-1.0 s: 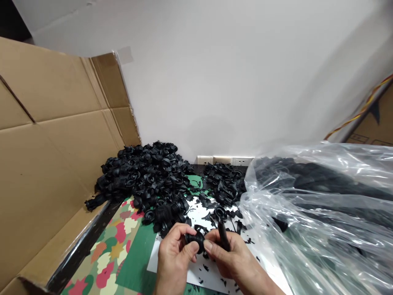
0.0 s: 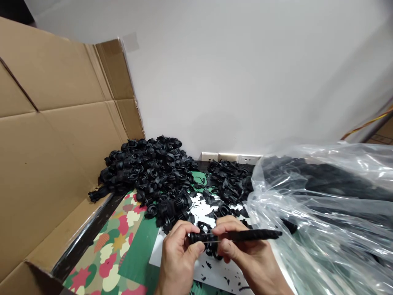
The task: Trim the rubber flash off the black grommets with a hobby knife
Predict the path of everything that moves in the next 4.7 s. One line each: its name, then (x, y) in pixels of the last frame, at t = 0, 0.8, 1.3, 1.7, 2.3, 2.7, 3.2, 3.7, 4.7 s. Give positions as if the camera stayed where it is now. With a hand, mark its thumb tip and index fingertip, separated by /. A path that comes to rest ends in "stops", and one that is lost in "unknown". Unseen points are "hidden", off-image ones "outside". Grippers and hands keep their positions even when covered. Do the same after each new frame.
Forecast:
black-handled hobby knife: (246, 235) (243, 249) (260, 224) (245, 232) (245, 232) (242, 236) (231, 281) (257, 224) (228, 227)
black ribbed rubber grommet: (198, 238) (199, 241) (199, 241) (199, 242) (197, 242) (198, 245) (198, 249) (205, 249) (205, 239)
left hand: (199, 243)/(201, 236) (204, 245)/(205, 240) (203, 248)/(203, 238) (203, 247)/(204, 239) (202, 250)/(204, 240) (203, 250)/(204, 242) (211, 260)/(211, 254) (208, 259)/(209, 246) (211, 247)/(204, 229)
right hand: (219, 237)/(214, 235) (214, 244)/(209, 246) (228, 223)/(226, 221) (220, 235)/(217, 233) (219, 236)/(217, 235) (215, 240)/(213, 238) (217, 247)/(210, 253) (228, 224)/(226, 226) (210, 234)/(215, 244)

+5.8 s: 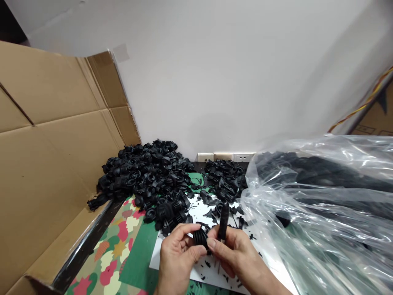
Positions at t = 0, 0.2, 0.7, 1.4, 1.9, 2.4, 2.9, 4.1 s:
black-handled hobby knife: (223, 226) (223, 226) (220, 226) (240, 231) (239, 237) (237, 243) (254, 225) (219, 225)
black ribbed rubber grommet: (200, 238) (200, 237) (198, 238) (197, 241) (198, 243) (198, 245) (205, 249) (196, 236)
left hand: (206, 248)/(200, 228) (204, 245)/(198, 229) (201, 243)/(199, 230) (201, 246)/(202, 239) (202, 247)/(204, 241) (206, 245)/(206, 244) (209, 253)/(208, 244) (201, 240)/(194, 224)
right hand: (205, 235)/(210, 247) (206, 233)/(212, 245) (203, 233)/(210, 245) (216, 235)/(212, 231) (212, 240)/(208, 236) (209, 244)/(205, 244) (226, 218)/(224, 215) (202, 238)/(209, 246)

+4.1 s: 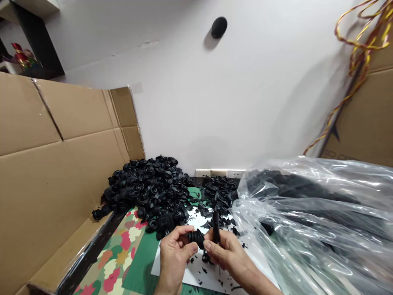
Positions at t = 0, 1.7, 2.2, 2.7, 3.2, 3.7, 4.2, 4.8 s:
black-handled hobby knife: (216, 229) hidden hidden (248, 228) (210, 219) (212, 219) (205, 211) (219, 198)
black ribbed rubber grommet: hidden hidden (213, 215) (201, 226) (199, 235) (200, 225) (197, 224) (210, 252)
left hand: (201, 242)/(194, 229) (194, 230)/(199, 230) (213, 217)/(214, 216) (204, 230)/(202, 231) (209, 238)/(207, 240) (204, 222)/(204, 232) (200, 223)/(200, 236) (207, 243)/(198, 257)

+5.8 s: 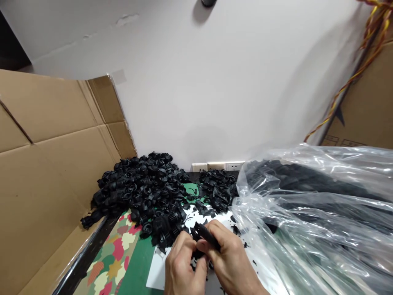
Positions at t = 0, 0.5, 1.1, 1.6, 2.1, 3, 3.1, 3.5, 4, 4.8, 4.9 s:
black-handled hobby knife: (208, 237) (213, 206) (225, 231) (218, 240) (219, 197) (213, 243) (216, 244) (229, 228) (209, 264) (206, 260) (218, 242)
black ribbed rubber grommet: (196, 250) (201, 257) (192, 242) (202, 244) (200, 243) (196, 240) (190, 236) (176, 238) (196, 241) (192, 244) (183, 243)
left hand: (199, 250)/(204, 260) (207, 265)/(206, 275) (192, 235)/(185, 230) (203, 237)/(197, 236) unknown
right hand: (203, 237)/(210, 250) (212, 208)/(215, 217) (208, 232)/(207, 234) (209, 241)/(213, 255) (215, 198)/(216, 207) (213, 245)/(216, 255) (214, 243)/(217, 254) (220, 224)/(218, 230) (207, 252)/(204, 264) (216, 256)/(211, 255) (219, 246)/(216, 247)

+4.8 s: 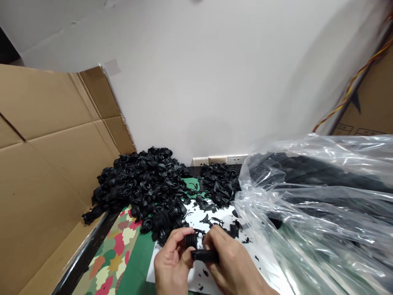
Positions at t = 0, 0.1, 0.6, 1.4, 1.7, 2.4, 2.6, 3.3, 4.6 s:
black-handled hobby knife: (206, 256) (218, 238) (224, 232) (221, 236) (222, 235) (217, 240) (218, 236) (230, 222) (228, 245)
black ribbed rubber grommet: (191, 241) (181, 242) (182, 240) (185, 243) (188, 246) (196, 248) (195, 247) (191, 251) (192, 253)
left hand: (194, 244)/(189, 230) (183, 241)/(182, 225) (175, 234)/(180, 223) (181, 237)/(180, 230) (195, 250)/(187, 232) (200, 257)/(192, 238) (197, 253)/(190, 238) (192, 256)/(191, 246) (197, 262)/(195, 251)
right hand: (215, 252)/(210, 251) (219, 242)/(216, 243) (216, 228)/(220, 240) (216, 236)/(214, 243) (210, 235)/(209, 243) (199, 248)/(210, 259) (199, 244)/(210, 257) (215, 226)/(211, 227) (201, 251)/(201, 249)

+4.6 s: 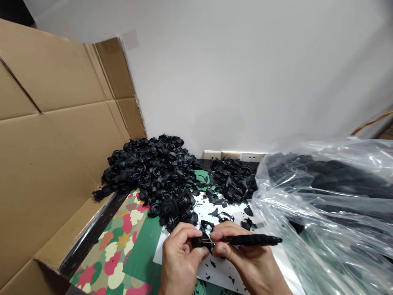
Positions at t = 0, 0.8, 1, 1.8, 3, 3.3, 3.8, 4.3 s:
black-handled hobby knife: (246, 240) (250, 223) (240, 226) (236, 226) (234, 226) stops
black ribbed rubber grommet: (200, 241) (201, 246) (195, 240) (207, 230) (208, 236) (206, 237) stops
left hand: (205, 249)/(204, 240) (206, 256)/(200, 239) (203, 247)/(195, 232) (213, 241)/(201, 224) (216, 259)/(206, 222) (208, 250)/(207, 221) (208, 249)/(204, 228) (206, 248)/(201, 230)
right hand: (216, 241)/(213, 239) (222, 226)/(222, 228) (219, 232)/(217, 240) (211, 236)/(215, 240) (215, 234)/(217, 243) (215, 233)/(218, 246) stops

